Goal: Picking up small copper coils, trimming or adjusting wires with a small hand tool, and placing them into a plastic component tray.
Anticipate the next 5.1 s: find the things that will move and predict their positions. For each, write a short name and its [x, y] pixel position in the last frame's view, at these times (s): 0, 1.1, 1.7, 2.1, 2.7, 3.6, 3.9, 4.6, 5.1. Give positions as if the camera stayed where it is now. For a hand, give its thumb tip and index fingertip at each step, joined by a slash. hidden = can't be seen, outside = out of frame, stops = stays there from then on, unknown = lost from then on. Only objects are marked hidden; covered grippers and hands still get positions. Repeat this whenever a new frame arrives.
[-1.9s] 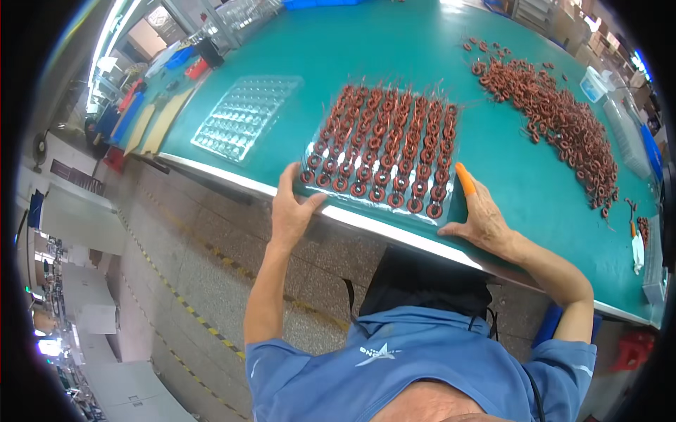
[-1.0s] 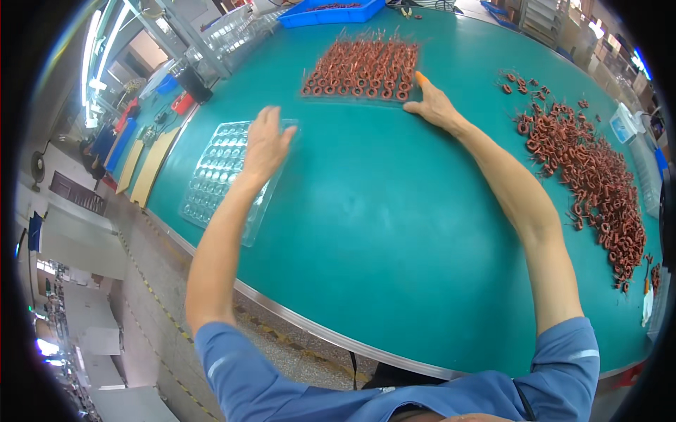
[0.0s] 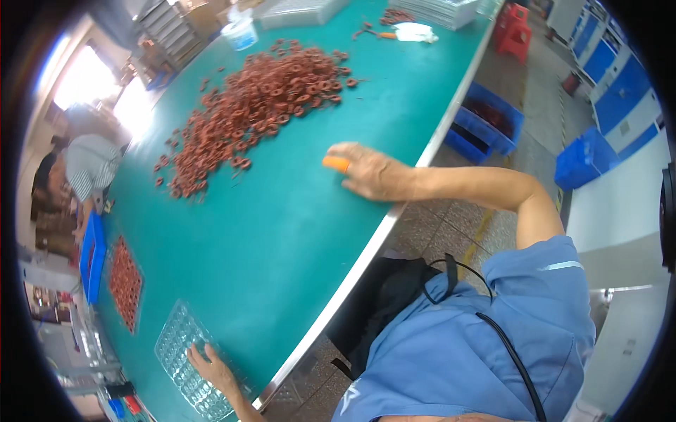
mostly empty clear plastic tray: [196, 364] [222, 325] [224, 327] [224, 327] [224, 327] [224, 327] [224, 327] [224, 341] [225, 343]
pile of copper coils: [254, 105] [254, 105] [256, 113] [254, 116] [244, 152] [244, 166] [242, 172] stops
left hand: [205, 347]/[191, 344] [212, 331]/[194, 319] [186, 177]/[176, 179] [209, 169]/[200, 165] [172, 172]/[172, 170] [220, 158]/[215, 145] [191, 182]/[185, 165] [289, 359]/[260, 345] [267, 380]/[244, 364]
right hand: [348, 183]/[332, 161] [335, 33]/[348, 34] [316, 50]/[313, 52] [297, 69]/[296, 68] [311, 53]/[315, 47] [247, 100]/[249, 96] [279, 97]/[272, 89] [353, 126]/[338, 120] [369, 117]/[357, 115]

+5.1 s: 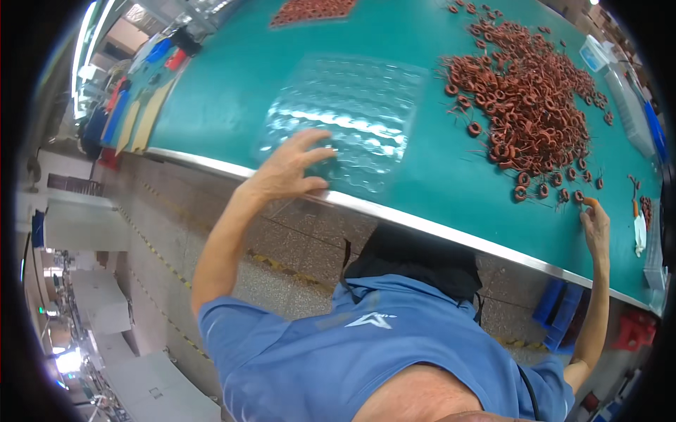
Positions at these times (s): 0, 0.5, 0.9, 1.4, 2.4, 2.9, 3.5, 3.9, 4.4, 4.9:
mostly empty clear plastic tray: [343, 124] [351, 138] [377, 144] stops
small copper coil with wire leads: [579, 196] [589, 203] [554, 196] [462, 184] [461, 179] [450, 172] [445, 182] [462, 202] [462, 210] [452, 200]
left hand: [321, 183]/[333, 153] [339, 182]/[342, 147] [394, 186]/[391, 150] [473, 191]/[475, 176] [468, 181]/[474, 168] [458, 178]/[466, 158] [454, 188]/[460, 171] [461, 196]/[473, 199] [468, 215]/[472, 206] [462, 202]/[462, 185]
right hand: [586, 214]/[585, 202] [608, 202]/[610, 185] [580, 168]/[574, 141] [499, 164]/[490, 130] [481, 179]/[494, 172] [481, 162]/[478, 153] [493, 176]/[476, 187] [484, 179]/[481, 183] [491, 191]/[484, 179] [482, 197]/[477, 195]

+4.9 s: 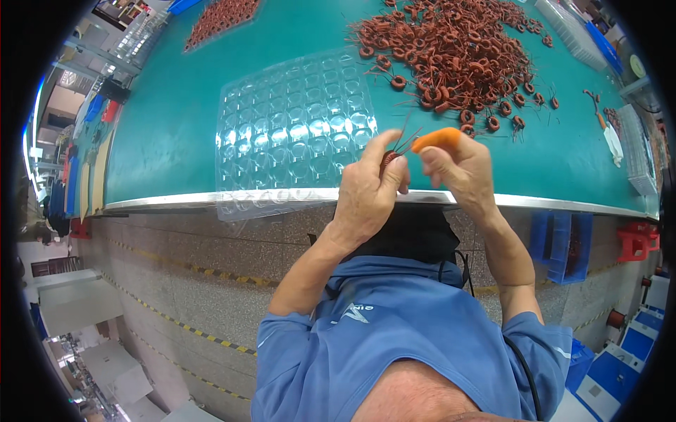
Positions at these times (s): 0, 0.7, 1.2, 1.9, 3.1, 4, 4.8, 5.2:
mostly empty clear plastic tray: [296, 133] [296, 133] [296, 133] [283, 138] [263, 139] stops
small copper coil with wire leads: [391, 159] [389, 154] [381, 152] [243, 78] [207, 102] stops
small copper coil with wire leads: hidden hidden hidden hidden [395, 55] [357, 112] [344, 119] [305, 123]
left hand: [403, 158]/[398, 142] [402, 170]/[389, 145] [383, 159]/[386, 140] [320, 166]/[301, 135] [290, 140]/[281, 117] [346, 107]/[363, 103] [343, 121]/[344, 106] [316, 126]/[311, 106]
right hand: [422, 147]/[418, 147] [407, 145]/[411, 142] [407, 144]/[407, 146] [252, 57]/[251, 54] [394, 44]/[384, 33] [372, 111]/[377, 109] [366, 79]/[353, 92] [353, 98]/[340, 113]

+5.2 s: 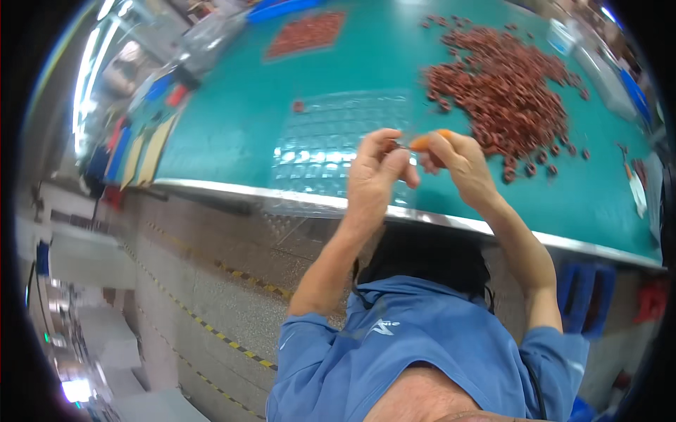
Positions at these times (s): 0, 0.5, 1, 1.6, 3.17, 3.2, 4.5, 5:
small copper coil with wire leads: [392, 147] [412, 166] [418, 170] [432, 162] [412, 161] [411, 160] [350, 88] [332, 100]
left hand: [402, 150]/[399, 133] [430, 162]/[431, 152] [434, 160]/[441, 162] [446, 162]/[436, 150] [435, 179]/[423, 165] [429, 174]/[419, 161] [385, 179]/[372, 157] [395, 183]/[381, 161]
right hand: [434, 134]/[418, 145] [464, 134]/[448, 146] [466, 146]/[452, 147] [456, 142]/[448, 155] [445, 161]/[442, 177] [440, 156]/[437, 171] [361, 69]/[362, 71] [324, 90]/[326, 90]

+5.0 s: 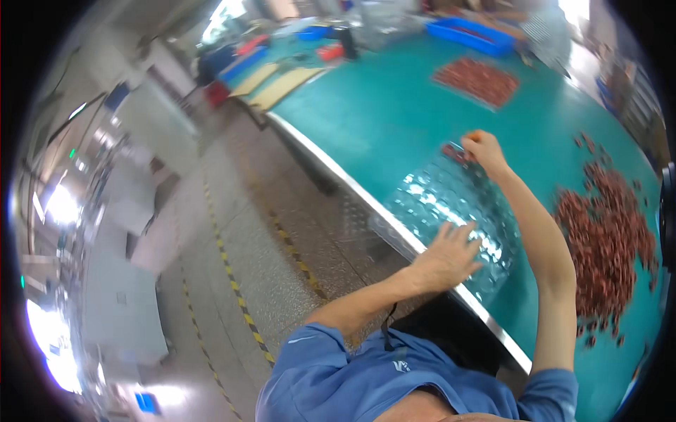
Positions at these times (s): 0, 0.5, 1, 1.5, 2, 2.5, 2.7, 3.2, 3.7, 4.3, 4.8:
small copper coil with wire leads: hidden hidden hidden [561, 260] [576, 247] [541, 257] [538, 263] [540, 264] [529, 235] [513, 220] [502, 243]
left hand: [474, 266]/[475, 240] [474, 261]/[472, 236] [474, 258]/[472, 237] [474, 255]/[471, 236] [542, 256]/[540, 241] [550, 241]/[543, 268] [545, 238]/[541, 268] [544, 264]/[544, 272] [529, 220]/[534, 234] [519, 231]/[525, 215] [512, 246]/[513, 248]
right hand: [457, 142]/[458, 142] [539, 240]/[538, 219] [560, 248]/[559, 235] [565, 263]/[560, 250] [588, 250]/[588, 225] [543, 286]/[559, 253] [531, 299]/[546, 266] [558, 263]/[557, 255] [556, 237]/[549, 237] [537, 228]/[522, 233] [546, 235]/[531, 241]

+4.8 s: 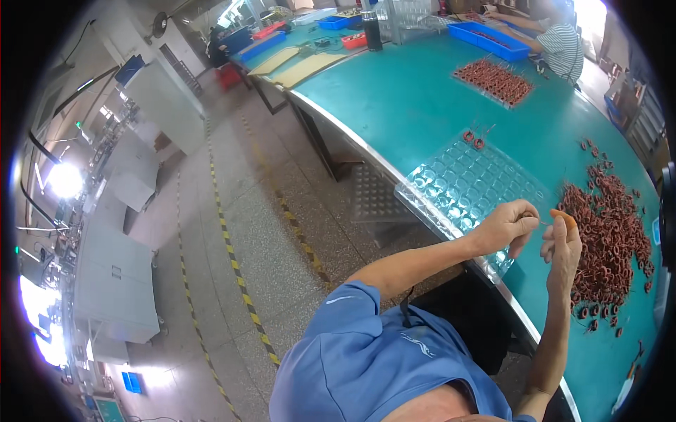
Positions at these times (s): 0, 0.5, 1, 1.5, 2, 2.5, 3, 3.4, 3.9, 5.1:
small copper coil with wire leads: [527, 217] [537, 222] [548, 223] [532, 219] [524, 233] [519, 229] [524, 228] [524, 213] [518, 209] [506, 221]
left hand: [536, 220]/[535, 224] [542, 220]/[541, 226] [548, 230]/[547, 218] [534, 228]/[538, 220] [521, 247]/[528, 229] [518, 236]/[520, 222] [523, 239]/[529, 222] [526, 225]/[523, 209] [523, 209]/[527, 209] [513, 224]/[515, 226]
right hand: [564, 214]/[551, 221] [562, 223]/[555, 220] [565, 225]/[552, 227] [547, 222]/[532, 231] [539, 229]/[533, 237] [535, 224]/[529, 230] [541, 223]/[536, 230] [542, 216]/[535, 221] [535, 212]/[531, 199] [542, 214]/[535, 211]

